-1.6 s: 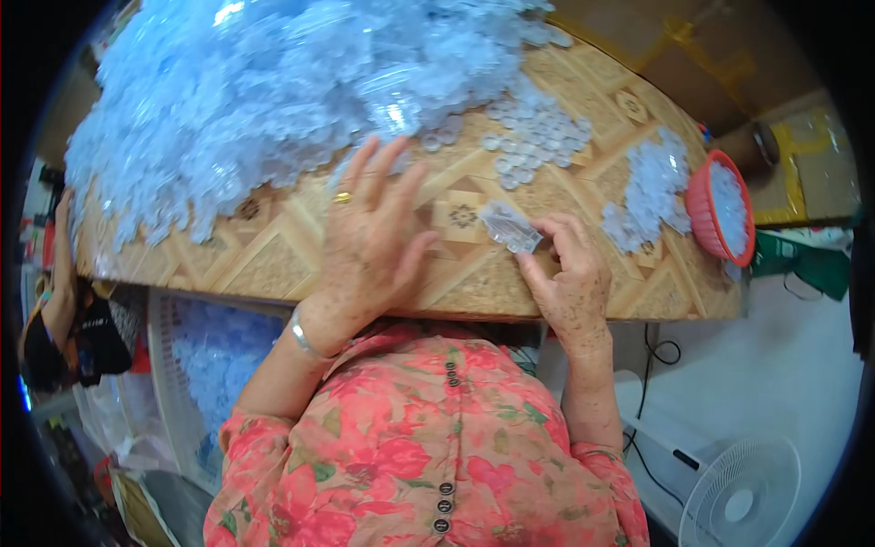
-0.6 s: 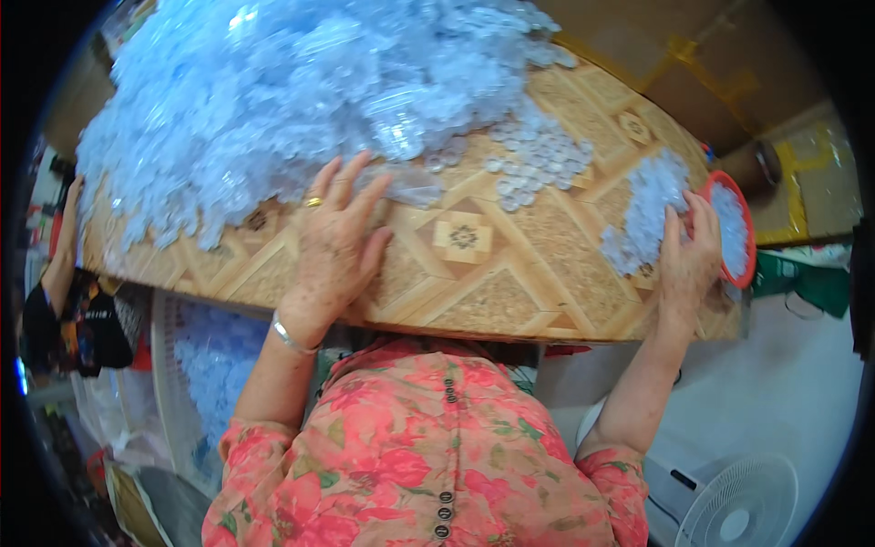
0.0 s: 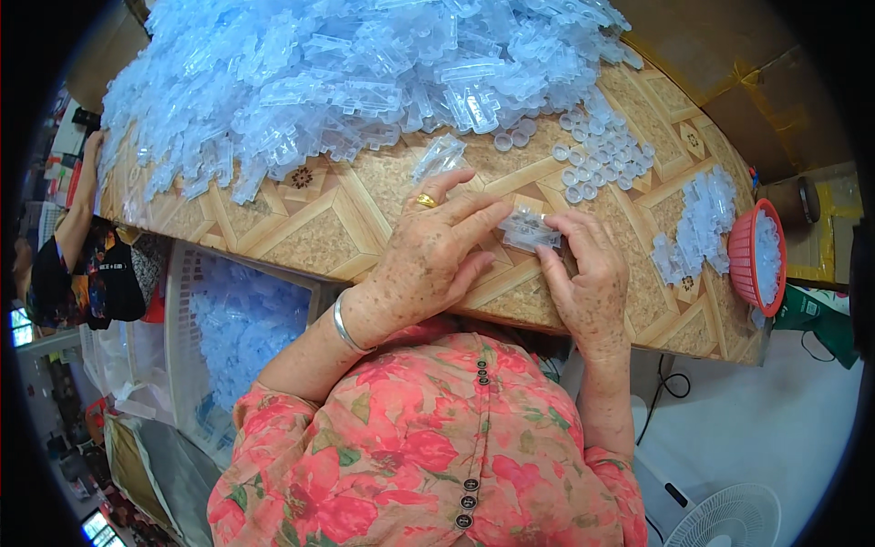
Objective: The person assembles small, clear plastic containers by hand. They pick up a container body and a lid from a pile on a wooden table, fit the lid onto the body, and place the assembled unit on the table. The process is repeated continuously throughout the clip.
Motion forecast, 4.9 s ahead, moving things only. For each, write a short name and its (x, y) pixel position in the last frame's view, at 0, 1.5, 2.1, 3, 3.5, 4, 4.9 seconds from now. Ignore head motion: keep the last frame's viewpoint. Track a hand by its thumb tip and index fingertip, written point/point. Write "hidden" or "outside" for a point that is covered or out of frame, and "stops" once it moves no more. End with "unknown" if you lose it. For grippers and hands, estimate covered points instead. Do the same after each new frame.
clear plastic container half: (529, 230) (535, 239) (543, 223) (529, 222) (536, 230) (565, 260) (564, 270)
clear plastic container half: hidden hidden (695, 253) (590, 255) (597, 246) (578, 260) (573, 272)
left hand: (481, 256)/(506, 206) (520, 256)/(531, 217) (541, 231)/(546, 198) (519, 219)/(540, 184) (530, 225)/(548, 198) (564, 260)/(581, 222) (557, 267)/(580, 226)
right hand: (542, 252)/(552, 218) (693, 250)/(717, 243) (683, 262)/(703, 248) (592, 293)/(594, 225) (569, 289)/(609, 217) (525, 301)/(593, 226) (517, 308)/(594, 238)

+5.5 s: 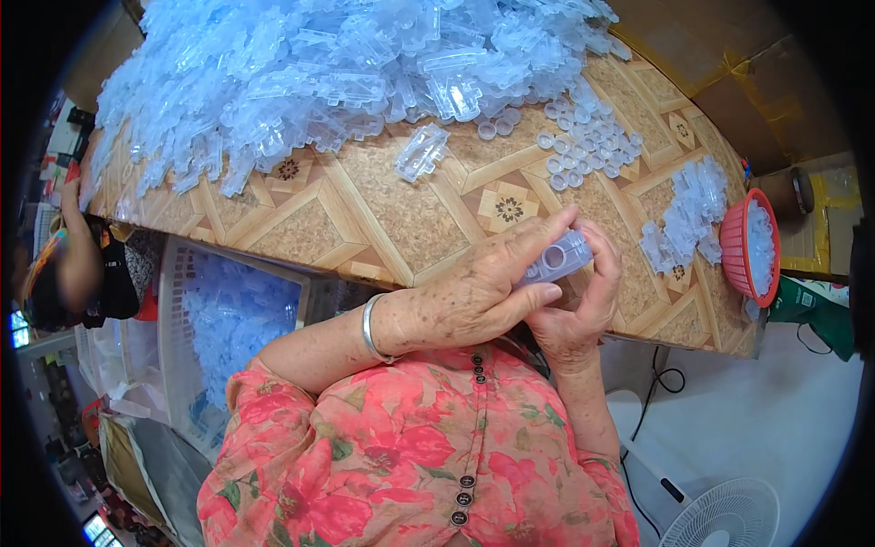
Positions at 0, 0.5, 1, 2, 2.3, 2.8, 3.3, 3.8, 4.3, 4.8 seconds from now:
clear plastic container half: (554, 258) (532, 250) (536, 248) (530, 247) (529, 248) (531, 244) (545, 243) (546, 262) (500, 267) hidden
clear plastic container half: (561, 258) (536, 250) (538, 248) (534, 247) (532, 248) (534, 246) (547, 244) (547, 263) (502, 268) hidden
small round clear cap: (574, 179) (574, 179) (574, 179) (588, 241) (538, 243) (538, 245) hidden hidden hidden hidden
left hand: (552, 295)/(571, 202) (511, 262)/(530, 226) (517, 262)/(530, 226) (517, 261)/(527, 219) (518, 262)/(528, 225) (522, 258)/(528, 207) (548, 245)/(558, 229) (546, 254)/(553, 243) (490, 255)/(497, 246) (286, 265)/(280, 233)
right hand: (503, 279)/(583, 224) (535, 269)/(554, 234) (565, 220)/(579, 180) (581, 257)/(593, 234) (541, 262)/(555, 239) (542, 256)/(557, 221) (554, 232)/(543, 229) (545, 243)/(550, 248) (550, 239)/(548, 229) (547, 250)/(541, 235)

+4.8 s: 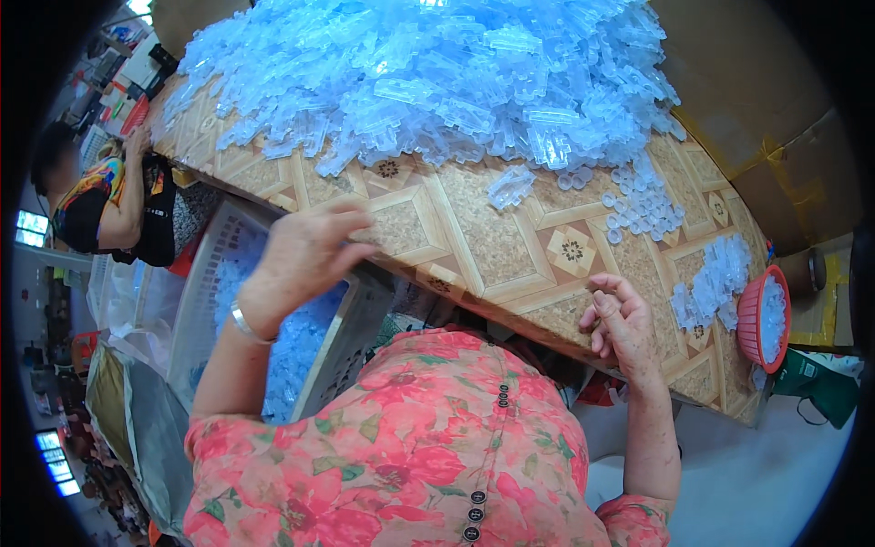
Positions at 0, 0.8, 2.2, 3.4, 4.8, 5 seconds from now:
clear plastic container half: (510, 187) (544, 216) hidden hidden hidden hidden
left hand: (365, 252)/(368, 222) (518, 256)/(540, 217) (530, 110)/(551, 88) (586, 271)/(603, 223) (589, 237)/(607, 250) (592, 242)/(611, 243)
right hand: (594, 293)/(589, 282) (542, 251)/(560, 226) (648, 305)/(652, 298) (600, 293)/(619, 262) (721, 328)/(727, 324) (710, 338)/(720, 343)

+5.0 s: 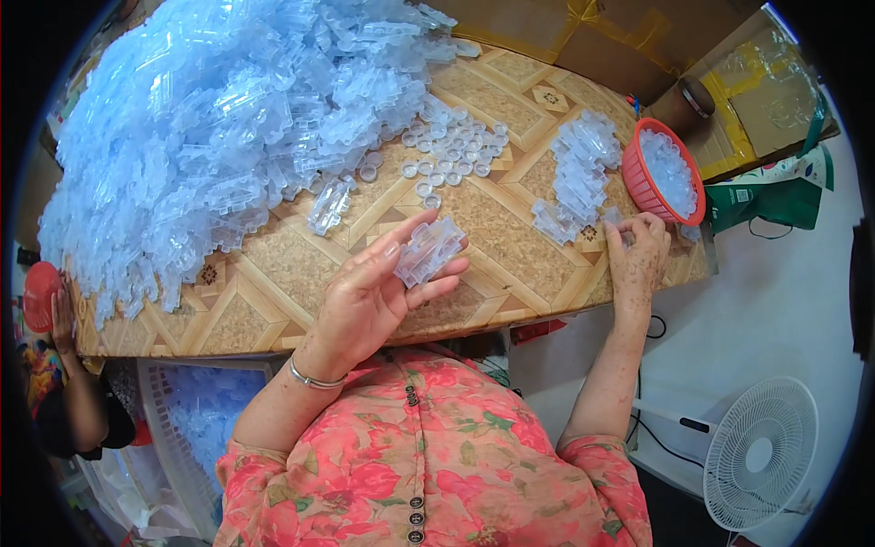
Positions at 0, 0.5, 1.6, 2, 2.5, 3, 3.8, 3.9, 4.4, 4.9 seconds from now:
clear plastic container half: (429, 252) (442, 252) (411, 247) (434, 260) (438, 263) (448, 261) (438, 269) stops
clear plastic container half: (555, 222) (547, 223) (472, 249) (452, 256) (454, 259) (462, 258) (449, 268) stops
small round clear cap: hidden hidden hidden hidden hidden hidden (431, 202) (431, 202) (431, 202) (480, 243)
left hand: (393, 236)/(430, 213) (419, 257)/(449, 213) (383, 241)/(414, 206) (415, 253)/(442, 213) (422, 261)/(446, 214) (453, 306)/(444, 213) (422, 288)/(432, 247) (420, 288)/(427, 251) stops
right hand: (611, 226)/(625, 225) (540, 255)/(544, 244) (450, 293)/(467, 207) (428, 296)/(451, 220) (427, 297)/(452, 225) (424, 297)/(477, 225) (449, 285)/(450, 246) (446, 284)/(449, 247) (445, 222)/(452, 193) (480, 246)/(488, 247)

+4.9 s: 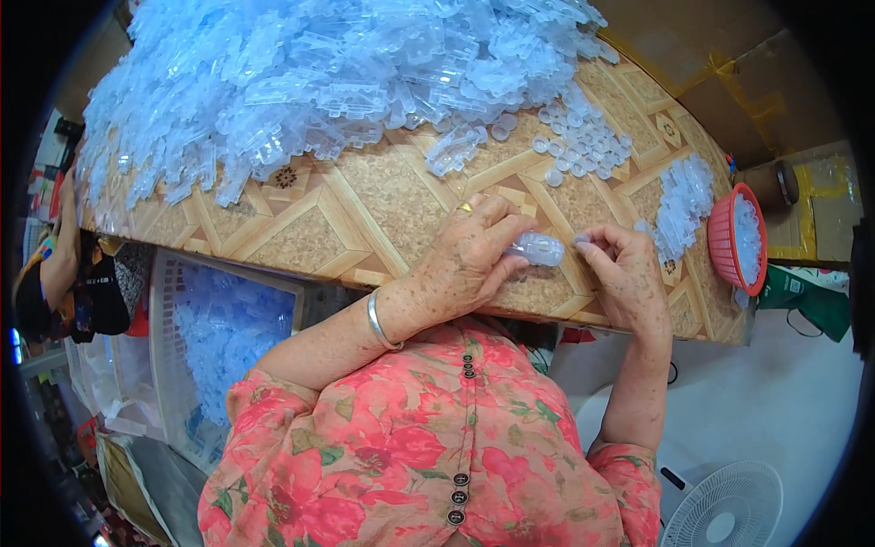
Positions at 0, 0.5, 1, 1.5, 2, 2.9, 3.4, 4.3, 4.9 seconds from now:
clear plastic container half: (454, 149) (454, 149) (454, 149) (454, 149) (454, 149) (454, 149) (454, 149) (487, 158) (558, 238)
small round clear cap: (582, 239) (593, 245) (544, 246) (540, 242) hidden hidden hidden hidden hidden
left hand: (519, 261)/(533, 225) (515, 262)/(528, 224) (519, 262)/(531, 227) (523, 250)/(526, 209) (547, 253)/(548, 232) (538, 248)/(529, 241) (218, 283)/(203, 262) (457, 191)/(468, 142) (509, 277)/(543, 235)
right hand: (578, 242)/(581, 246) (593, 257)/(602, 235) (545, 262)/(552, 238) (544, 261)/(558, 219) (554, 232)/(541, 230) (547, 235)/(540, 223) (591, 261)/(586, 229) (538, 264)/(532, 238) (539, 255)/(559, 237)

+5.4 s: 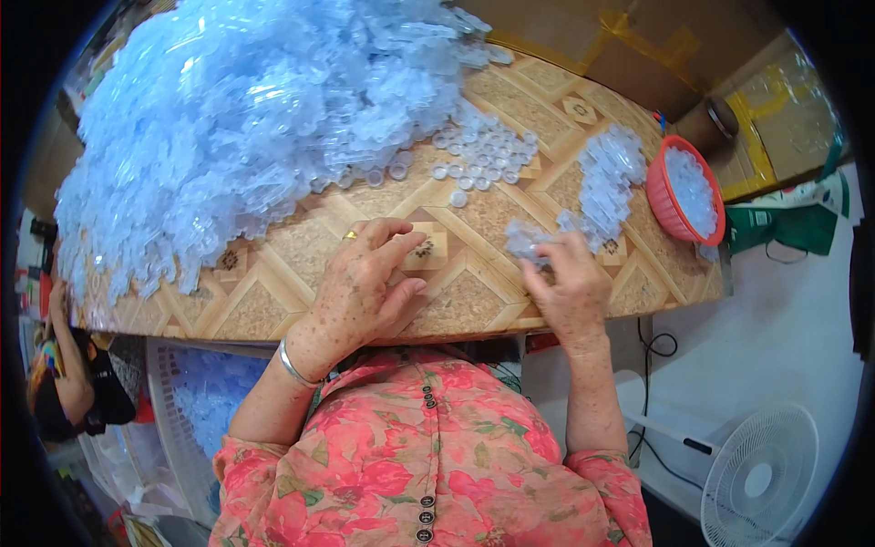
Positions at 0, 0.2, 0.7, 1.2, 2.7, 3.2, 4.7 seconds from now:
clear plastic container half: (530, 242) (609, 228) hidden hidden hidden hidden hidden
clear plastic container half: hidden hidden hidden (410, 221) (542, 236) (584, 232) (577, 233)
left hand: (414, 285)/(419, 237) (398, 260)/(400, 208) (381, 185)/(398, 131) (397, 286)/(419, 238) (397, 288)/(402, 240) (379, 207)/(380, 147) (413, 276)/(413, 230)
right hand: (533, 262)/(545, 252) (611, 219)/(621, 214) (551, 243)/(555, 227) (509, 256)/(509, 246) (534, 257)/(558, 222) (584, 247)/(603, 218) (446, 292)/(447, 268)

